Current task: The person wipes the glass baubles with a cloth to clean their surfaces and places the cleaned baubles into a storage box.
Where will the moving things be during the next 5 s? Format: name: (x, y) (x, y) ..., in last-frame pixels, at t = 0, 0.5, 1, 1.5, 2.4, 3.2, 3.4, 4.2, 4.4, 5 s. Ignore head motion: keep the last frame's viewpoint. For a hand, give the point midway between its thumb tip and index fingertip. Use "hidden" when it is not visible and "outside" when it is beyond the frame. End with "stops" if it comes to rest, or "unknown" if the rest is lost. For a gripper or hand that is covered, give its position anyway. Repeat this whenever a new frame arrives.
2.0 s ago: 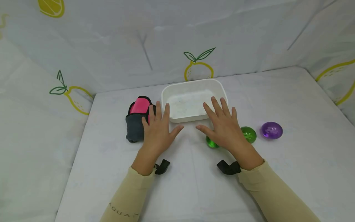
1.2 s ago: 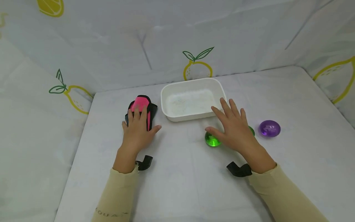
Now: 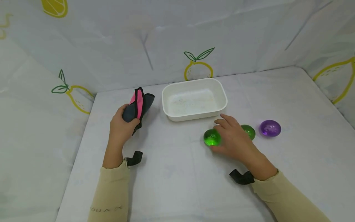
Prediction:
gray and pink cleaning cloth: (138, 109) (145, 106) (172, 111) (175, 110) (180, 115) (179, 117) (180, 118) (175, 117) (181, 117) (184, 122)
green glass bauble: (212, 138) (206, 139) (185, 120) (187, 113) (188, 109) hidden hidden hidden hidden (192, 112)
left hand: (135, 111) (143, 107) (167, 113) (167, 111) (180, 104) (183, 106) (185, 107) (177, 104) (184, 107) (193, 113)
right hand: (218, 139) (211, 140) (188, 122) (187, 113) (190, 111) (187, 118) (191, 118) (188, 119) (191, 116) (194, 114)

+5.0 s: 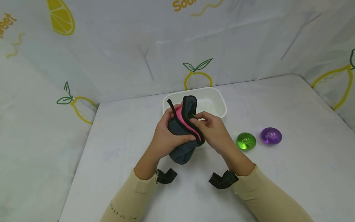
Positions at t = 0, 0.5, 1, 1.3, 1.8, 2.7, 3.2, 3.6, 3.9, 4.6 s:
gray and pink cleaning cloth: (183, 129) (180, 129) (180, 130) (178, 130) (177, 128) (181, 132) (176, 132) (173, 128) (170, 126) (178, 130)
green glass bauble: (191, 120) (191, 119) (190, 121) (189, 120) (189, 118) (190, 119) (189, 121) (186, 123) (184, 125) (189, 119)
left hand: (193, 121) (190, 121) (190, 122) (183, 118) (182, 116) (191, 123) (182, 116) (173, 111) (170, 109) (186, 118)

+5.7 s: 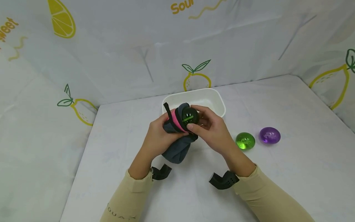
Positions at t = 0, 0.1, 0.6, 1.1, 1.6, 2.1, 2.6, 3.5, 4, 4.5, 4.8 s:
green glass bauble: (190, 117) (190, 117) (190, 119) (189, 123) (190, 123) (189, 124) (186, 121) (186, 118) (186, 120) (186, 122) (181, 124)
left hand: (187, 126) (187, 127) (188, 126) (190, 125) (193, 128) (191, 126) (188, 124) (188, 122) (187, 120) (182, 113) (173, 110)
right hand: (194, 117) (195, 116) (193, 118) (193, 123) (191, 126) (190, 125) (190, 122) (191, 120) (194, 118) (189, 124) (184, 126)

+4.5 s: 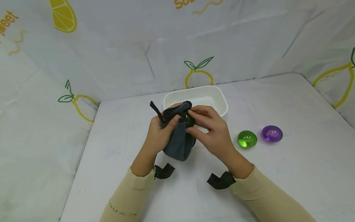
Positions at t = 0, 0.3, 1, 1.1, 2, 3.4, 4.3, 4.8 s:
left hand: (185, 110) (176, 108) (188, 119) (188, 120) (193, 119) (189, 118) (188, 114) (187, 115)
right hand: (192, 122) (187, 124) (189, 125) (191, 123) (199, 117) (197, 121) (196, 118) (199, 115)

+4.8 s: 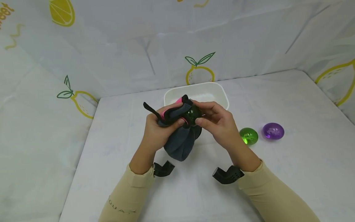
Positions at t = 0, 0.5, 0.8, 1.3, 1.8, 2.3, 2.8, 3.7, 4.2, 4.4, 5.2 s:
gray and pink cleaning cloth: (178, 129) (179, 126) (178, 127) (179, 127) (182, 128) (179, 127) (179, 125) (185, 120) (184, 119) (181, 120) (173, 115)
green glass bauble: (192, 115) (193, 113) (192, 111) (195, 116) (194, 117) (191, 115) (191, 113) (197, 115) (195, 108) (192, 109) (182, 101)
left hand: (187, 112) (190, 112) (185, 111) (190, 115) (195, 117) (189, 112) (187, 109) (198, 113) (192, 107) (189, 106) (181, 98)
right hand: (200, 113) (204, 110) (200, 114) (203, 108) (203, 108) (199, 114) (196, 115) (201, 104) (199, 104) (197, 104) (184, 102)

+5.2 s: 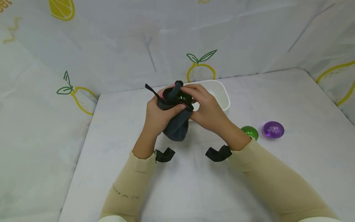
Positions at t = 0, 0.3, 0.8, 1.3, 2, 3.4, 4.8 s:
gray and pink cleaning cloth: (175, 113) (166, 110) (146, 104) (153, 114) (158, 121) (159, 119) (157, 117)
green glass bauble: (184, 99) (179, 97) (187, 95) (182, 103) (179, 108) (177, 112) (177, 112)
left hand: (183, 96) (176, 94) (151, 89) (160, 102) (167, 108) (166, 108) (159, 107)
right hand: (186, 100) (183, 95) (186, 92) (181, 100) (179, 105) (176, 109) (242, 123)

